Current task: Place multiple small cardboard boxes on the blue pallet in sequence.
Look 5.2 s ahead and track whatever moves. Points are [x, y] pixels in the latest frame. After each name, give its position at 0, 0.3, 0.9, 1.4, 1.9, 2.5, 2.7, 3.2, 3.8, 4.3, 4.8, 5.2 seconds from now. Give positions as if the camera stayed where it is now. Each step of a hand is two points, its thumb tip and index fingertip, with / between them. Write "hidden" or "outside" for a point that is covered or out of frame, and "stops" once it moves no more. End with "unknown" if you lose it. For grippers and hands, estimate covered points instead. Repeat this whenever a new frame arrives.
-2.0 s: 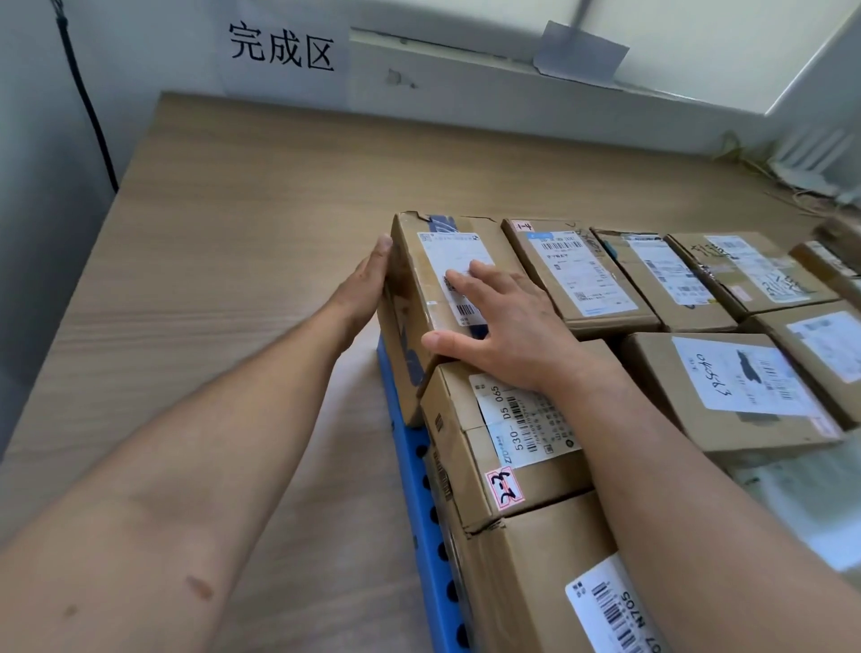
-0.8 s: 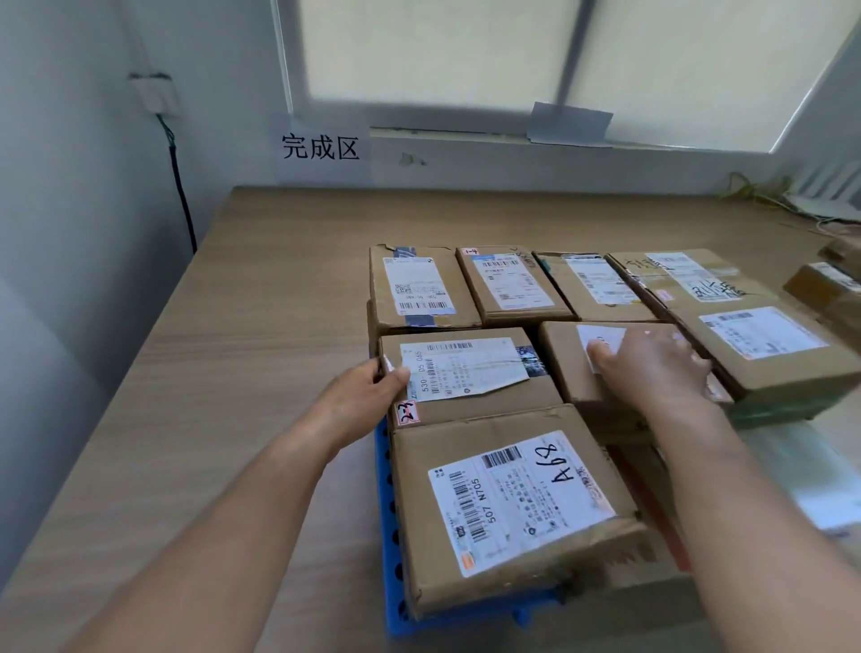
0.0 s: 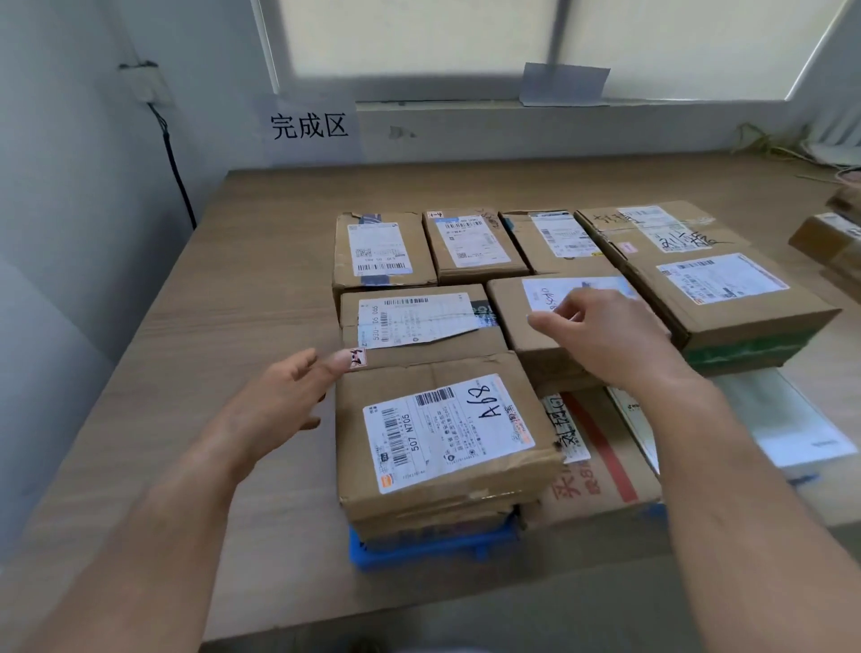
left hand: [360, 345]/[331, 344] [358, 425]/[375, 408] [482, 350]/[430, 296] outside/[850, 326] outside outside outside outside outside outside outside outside
right hand: [529, 310]/[552, 326] [516, 398]/[530, 414] [593, 369]/[598, 359] outside outside outside outside outside outside outside outside outside

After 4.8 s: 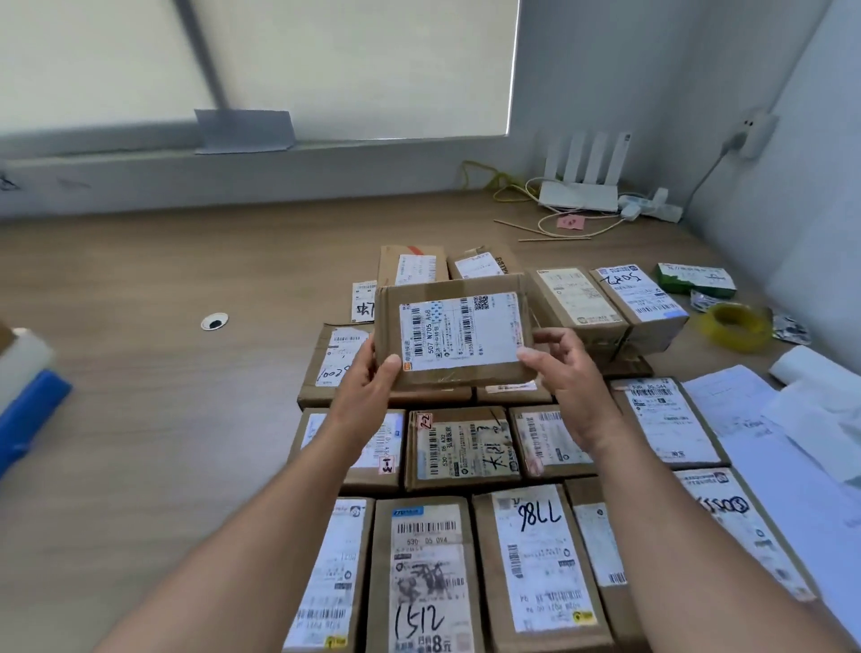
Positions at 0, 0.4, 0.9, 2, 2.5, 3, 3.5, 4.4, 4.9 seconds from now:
wide taped cardboard box with blue-patterned white label: [455, 333] [380, 375] [223, 437] outside outside outside outside outside outside
left hand: [397, 355]/[401, 331] [303, 426]/[312, 393] outside outside outside outside outside outside outside
right hand: [515, 353]/[523, 338] [445, 416]/[449, 348] [268, 486]/[284, 390] outside outside outside outside outside outside

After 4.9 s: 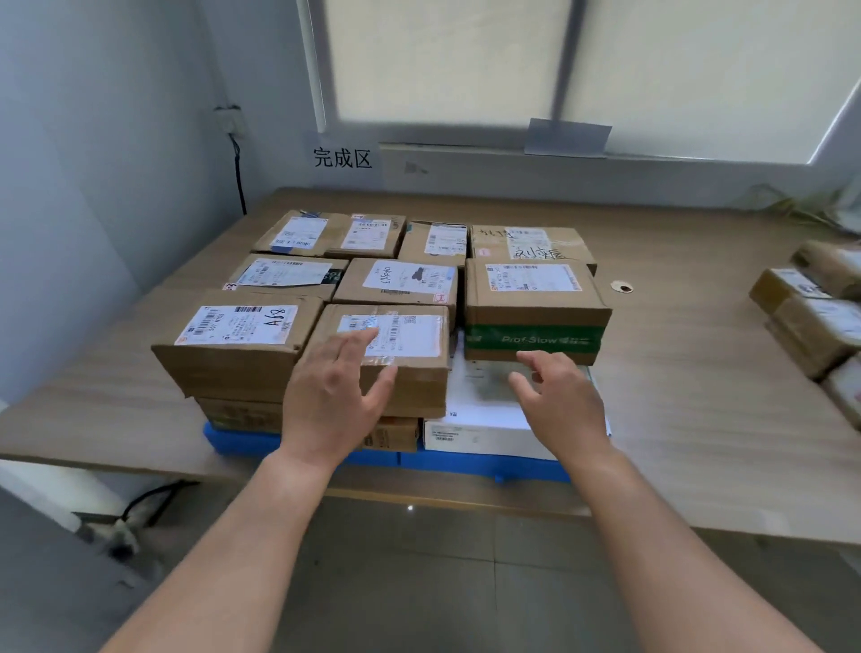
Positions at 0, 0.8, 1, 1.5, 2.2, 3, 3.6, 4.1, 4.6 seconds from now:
left hand: [390, 370]/[370, 334] outside/[795, 426] outside outside outside outside outside outside outside
right hand: [515, 370]/[518, 348] outside outside outside outside outside outside outside outside

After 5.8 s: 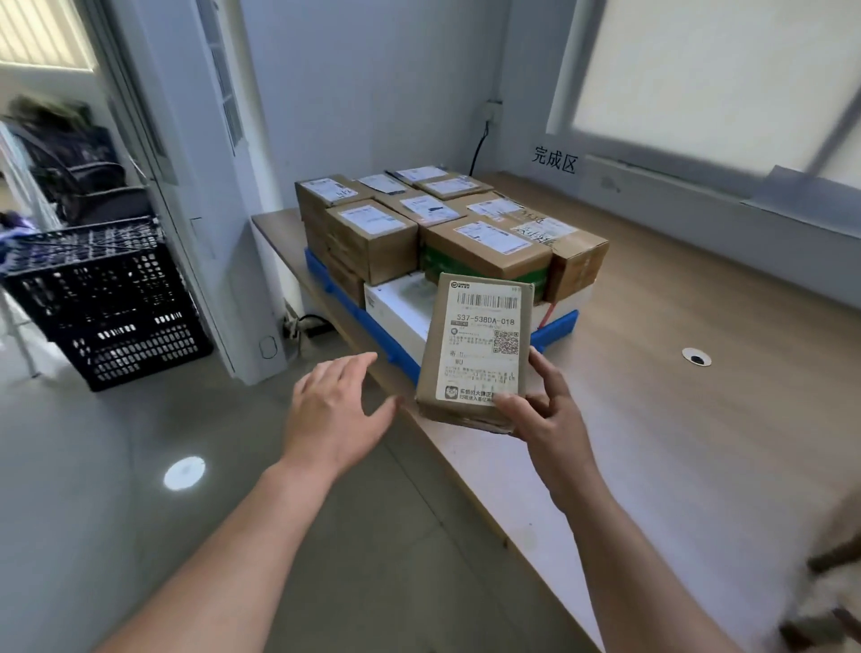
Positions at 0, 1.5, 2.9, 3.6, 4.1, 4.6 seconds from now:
small cardboard box with cream EMS label: [476, 350] [407, 275] [411, 268] stops
left hand: [398, 391]/[372, 349] [361, 255]/[387, 225] [374, 242]/[390, 217] [468, 353]/[478, 326] [720, 581]/[742, 511] outside
right hand: [496, 394]/[525, 344] [395, 275]/[424, 272] [400, 295]/[442, 271] [500, 401]/[526, 387] outside/[850, 646] outside

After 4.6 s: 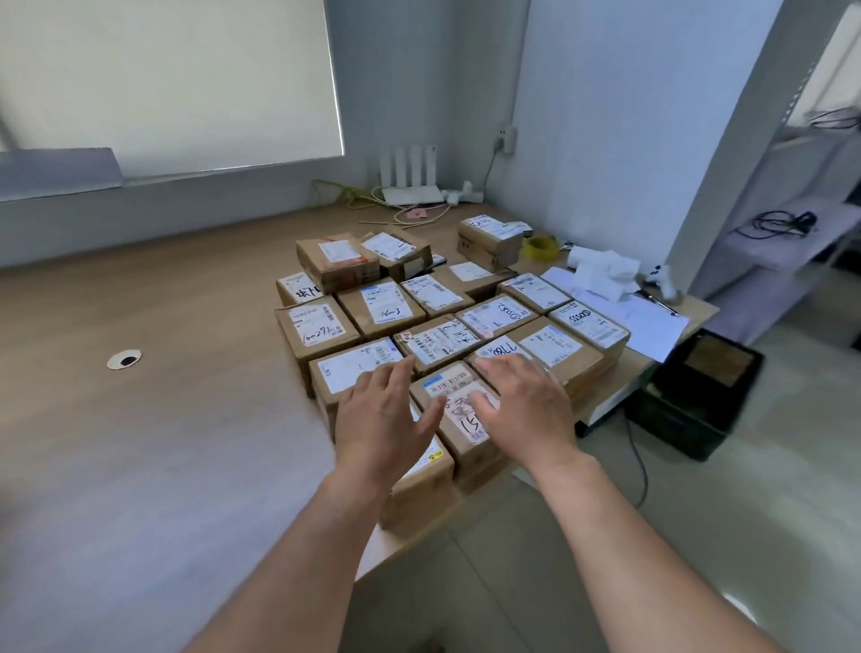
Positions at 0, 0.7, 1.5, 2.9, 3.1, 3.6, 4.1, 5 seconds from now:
small cardboard box with white label marked 5082: [491, 240] [491, 240] [491, 240] [485, 220] [459, 235] [328, 318] [73, 575] outside
left hand: [442, 388]/[411, 346] [497, 272]/[471, 251] [512, 220]/[483, 218] [474, 240]/[447, 230] [443, 274]/[412, 256] [312, 390]/[242, 374] outside outside
right hand: [472, 386]/[475, 350] [526, 280]/[526, 262] [529, 220]/[530, 220] [510, 227]/[493, 207] [483, 244]/[467, 219] [374, 330]/[343, 290] [168, 558]/[114, 491] outside

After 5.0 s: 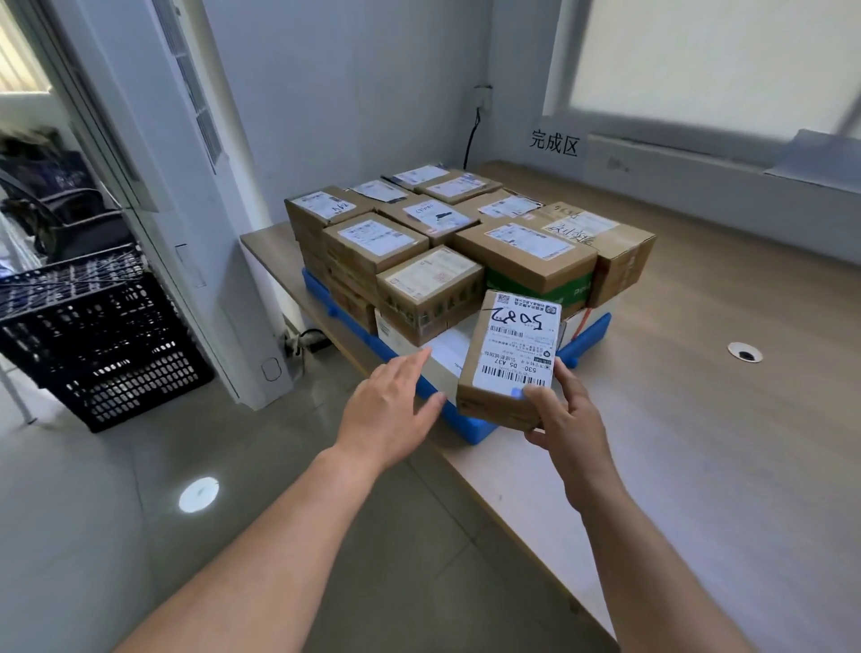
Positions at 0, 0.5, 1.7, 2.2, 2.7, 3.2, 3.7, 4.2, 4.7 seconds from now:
small cardboard box with white label marked 5082: [511, 357] [484, 329] [449, 303] stops
left hand: [443, 385]/[426, 333] [434, 334]/[434, 283] [422, 309]/[443, 281] [396, 251]/[408, 232] [392, 260]/[403, 241] [357, 227]/[368, 209] [332, 217]/[343, 212] [330, 220]/[338, 219] [338, 263]/[347, 248]
right hand: [526, 387]/[551, 352] [497, 352]/[531, 333] [469, 319]/[497, 326] [464, 309]/[512, 304] [466, 312]/[512, 308] [415, 264]/[453, 239] [368, 270]/[389, 238] [369, 265]/[389, 238] [397, 280]/[415, 259]

